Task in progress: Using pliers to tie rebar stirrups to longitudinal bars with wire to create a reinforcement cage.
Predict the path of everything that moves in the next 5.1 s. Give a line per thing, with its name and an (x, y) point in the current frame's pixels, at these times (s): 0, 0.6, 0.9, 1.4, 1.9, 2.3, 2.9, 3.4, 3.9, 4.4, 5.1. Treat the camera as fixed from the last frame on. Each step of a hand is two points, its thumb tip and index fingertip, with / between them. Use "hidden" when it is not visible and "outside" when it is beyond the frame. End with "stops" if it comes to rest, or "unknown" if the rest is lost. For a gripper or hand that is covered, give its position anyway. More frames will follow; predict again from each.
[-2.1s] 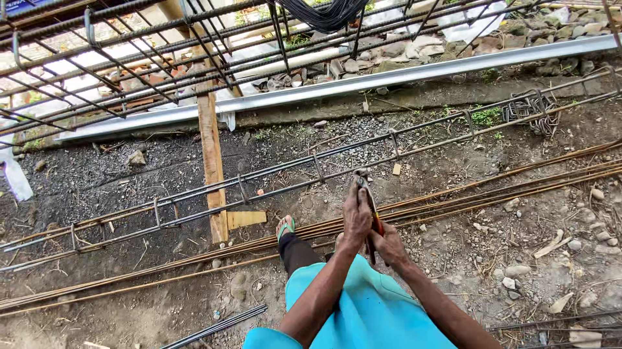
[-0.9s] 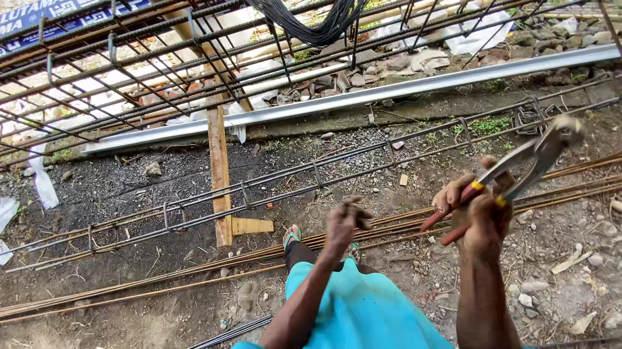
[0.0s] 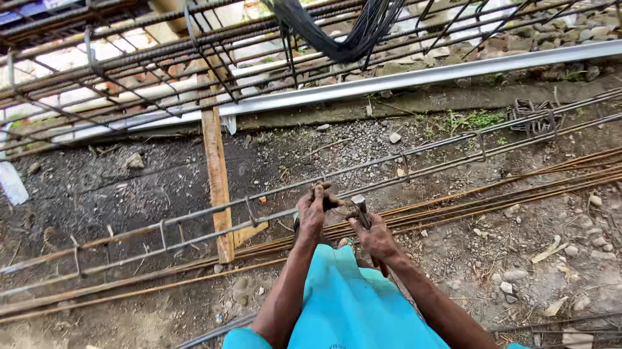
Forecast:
red-handled pliers: (367, 227) (338, 203) (335, 199) (370, 214) (408, 207) (366, 187) (355, 194) (344, 191) (349, 193) stops
thin piece of tie wire: (330, 199) (315, 168) (309, 160) (317, 181) (313, 179) (318, 184) (320, 173) (323, 174) stops
left hand: (320, 185)/(331, 184) (313, 162)/(324, 162) (306, 155)/(320, 154) (315, 175)/(321, 177) (313, 180)/(310, 187) (315, 187)/(315, 197) (324, 164)/(323, 170) (326, 167)/(328, 169) (332, 178)/(331, 179) (336, 170)/(335, 181) (323, 193)/(327, 173)
right hand: (351, 222)/(348, 220) (317, 191)/(322, 189) (312, 188)/(319, 192) (352, 210)/(349, 210) (385, 202)/(383, 192) (355, 186)/(347, 180) (338, 187)/(342, 185) (332, 181)/(329, 183) (333, 183)/(333, 186) (335, 181)/(334, 183) (335, 180)/(336, 180)

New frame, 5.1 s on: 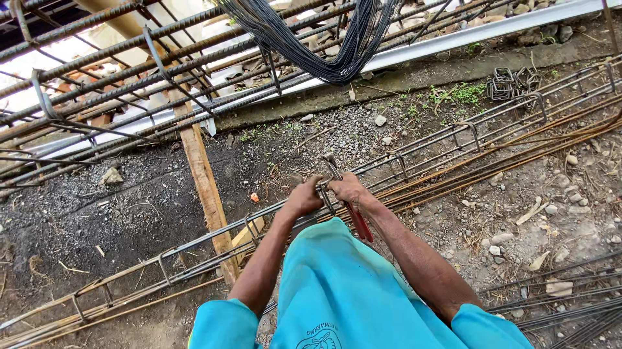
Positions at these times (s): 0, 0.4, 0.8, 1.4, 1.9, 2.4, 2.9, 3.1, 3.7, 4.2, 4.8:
red-handled pliers: (347, 198) (347, 194) (345, 195) (350, 201) (335, 183) (347, 196) (375, 159) (365, 160) (357, 171) (360, 177) (356, 169)
left hand: (321, 202)/(322, 179) (316, 197)/(312, 198) (317, 189)/(314, 189) (320, 188)/(322, 184) (322, 191)/(323, 193) (326, 188)/(323, 186) (314, 181)/(317, 185) (316, 180)/(317, 184) (332, 188)/(331, 178) (356, 184)/(354, 173) (355, 180)/(353, 166)
right hand: (332, 188)/(333, 186) (330, 185)/(331, 184) (332, 188)/(329, 187) (331, 191)/(334, 186) (315, 184)/(322, 186) (325, 194)/(331, 198) (379, 169)/(353, 164) (364, 166)/(359, 168) (363, 175)/(362, 174) (367, 186)/(374, 168) (381, 172)/(356, 156)

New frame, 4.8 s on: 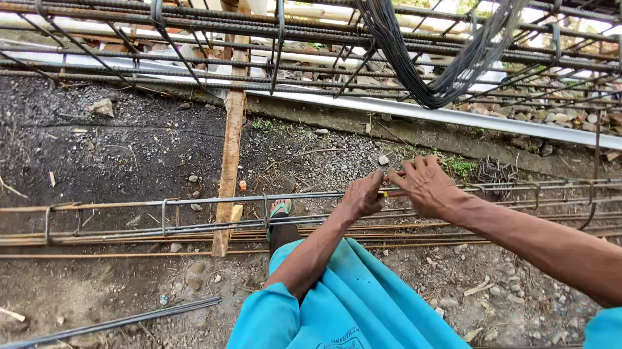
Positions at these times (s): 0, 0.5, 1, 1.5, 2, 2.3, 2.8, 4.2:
red-handled pliers: (389, 190) (394, 198) (406, 239) (391, 318) outside (382, 315) (336, 308) (334, 312)
thin piece of tie wire: hidden (349, 196) (358, 239) (367, 289) outside (380, 340) (312, 314) hidden
left hand: (378, 200)/(382, 187) (400, 202)/(398, 189) (399, 241)/(396, 234) (373, 317)/(368, 311) outside (368, 348)/outside (298, 317)/(291, 321) outside
right hand: (419, 199)/(399, 177) (419, 198)/(416, 191) (431, 250)/(430, 246) (410, 333)/(409, 325) (379, 348)/(392, 344) (384, 309)/(377, 310) (320, 303)/(318, 310) (311, 293)/(315, 285)

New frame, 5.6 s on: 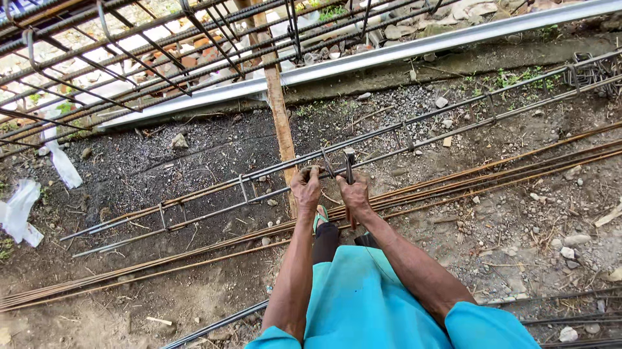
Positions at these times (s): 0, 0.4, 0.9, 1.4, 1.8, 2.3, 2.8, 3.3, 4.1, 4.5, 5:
red-handled pliers: (351, 184) (345, 184) (345, 193) (344, 188) (338, 185) (332, 210) (328, 215) (340, 220) (348, 215) (354, 219) (361, 215)
left hand: (314, 168)/(317, 170) (320, 171)/(321, 176) (333, 168)/(327, 169) (332, 167)/(326, 174) (329, 174)/(328, 178) (335, 173)/(332, 179) (332, 173)/(330, 179) (321, 195)/(324, 197) (353, 187)/(344, 191) (347, 181)/(350, 189) (353, 184)/(351, 190)
right hand: (342, 178)/(343, 178) (328, 175)/(334, 176) (331, 178)/(331, 176) (329, 180)/(328, 178) (328, 182)/(336, 183) (322, 194)/(320, 197) (322, 207)/(322, 210) (334, 221)/(331, 209) (338, 230)/(344, 207) (351, 234)/(354, 232) (360, 238)/(363, 246)

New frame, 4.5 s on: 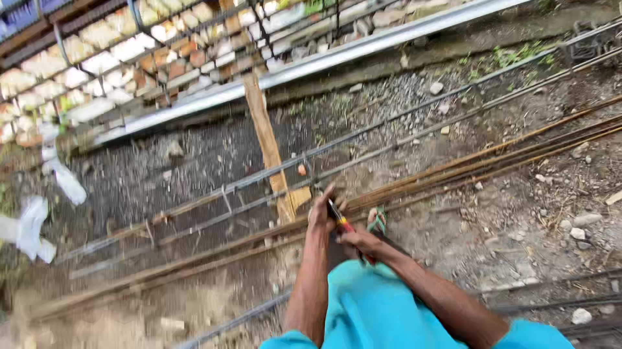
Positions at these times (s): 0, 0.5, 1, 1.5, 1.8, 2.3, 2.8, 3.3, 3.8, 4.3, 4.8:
red-handled pliers: (343, 223) (350, 219) (349, 213) (381, 213) (413, 219) (389, 206) (333, 233) (341, 191) (336, 164) (334, 154) (335, 151)
thin piece of tie wire: (317, 186) (317, 184) (317, 183) (347, 205) (301, 219) (347, 233) (296, 215) (307, 170) (332, 152) (308, 148) (310, 155)
left hand: (334, 185)/(339, 191) (340, 187)/(339, 194) (325, 201)/(333, 201) (333, 202)/(345, 210) (284, 225)/(305, 224) (343, 245)/(360, 243) (284, 221)/(293, 212) (302, 162)/(306, 164) (333, 143)/(330, 149) (302, 140)/(306, 141) (296, 165)/(307, 159)
right hand: (341, 238)/(345, 235) (349, 243)/(353, 250) (360, 232)/(360, 232) (379, 246)/(388, 248) (408, 253)/(406, 237) (361, 216)/(361, 224) (317, 233)/(318, 235) (339, 198)/(333, 191) (326, 162)/(327, 158) (322, 159)/(326, 154) (321, 151)/(326, 150)

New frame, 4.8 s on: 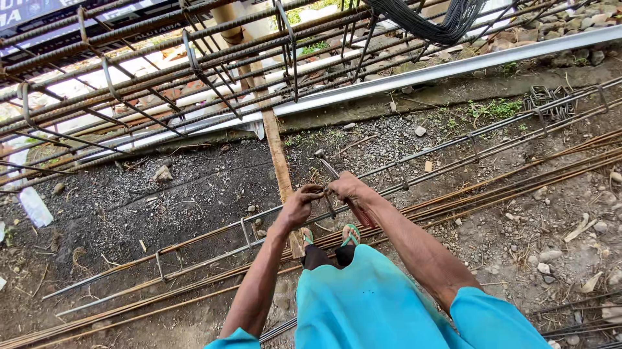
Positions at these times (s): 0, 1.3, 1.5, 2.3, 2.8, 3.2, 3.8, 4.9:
red-handled pliers: (344, 187) (342, 184) (344, 183) (346, 184) (342, 177) (336, 172) (360, 149) (354, 166)
left hand: (315, 201)/(325, 195) (318, 194)/(319, 186) (319, 195)/(318, 188) (319, 191)/(317, 173) (328, 189)/(323, 183) (325, 186)/(325, 186) (325, 178)/(327, 181) (348, 180)/(337, 165)
right hand: (331, 187)/(335, 185) (328, 190)/(331, 188) (328, 191)/(331, 189) (328, 189)/(332, 186) (327, 185)/(331, 185) (337, 179)/(339, 180) (355, 158)/(347, 146) (358, 177)/(366, 168)

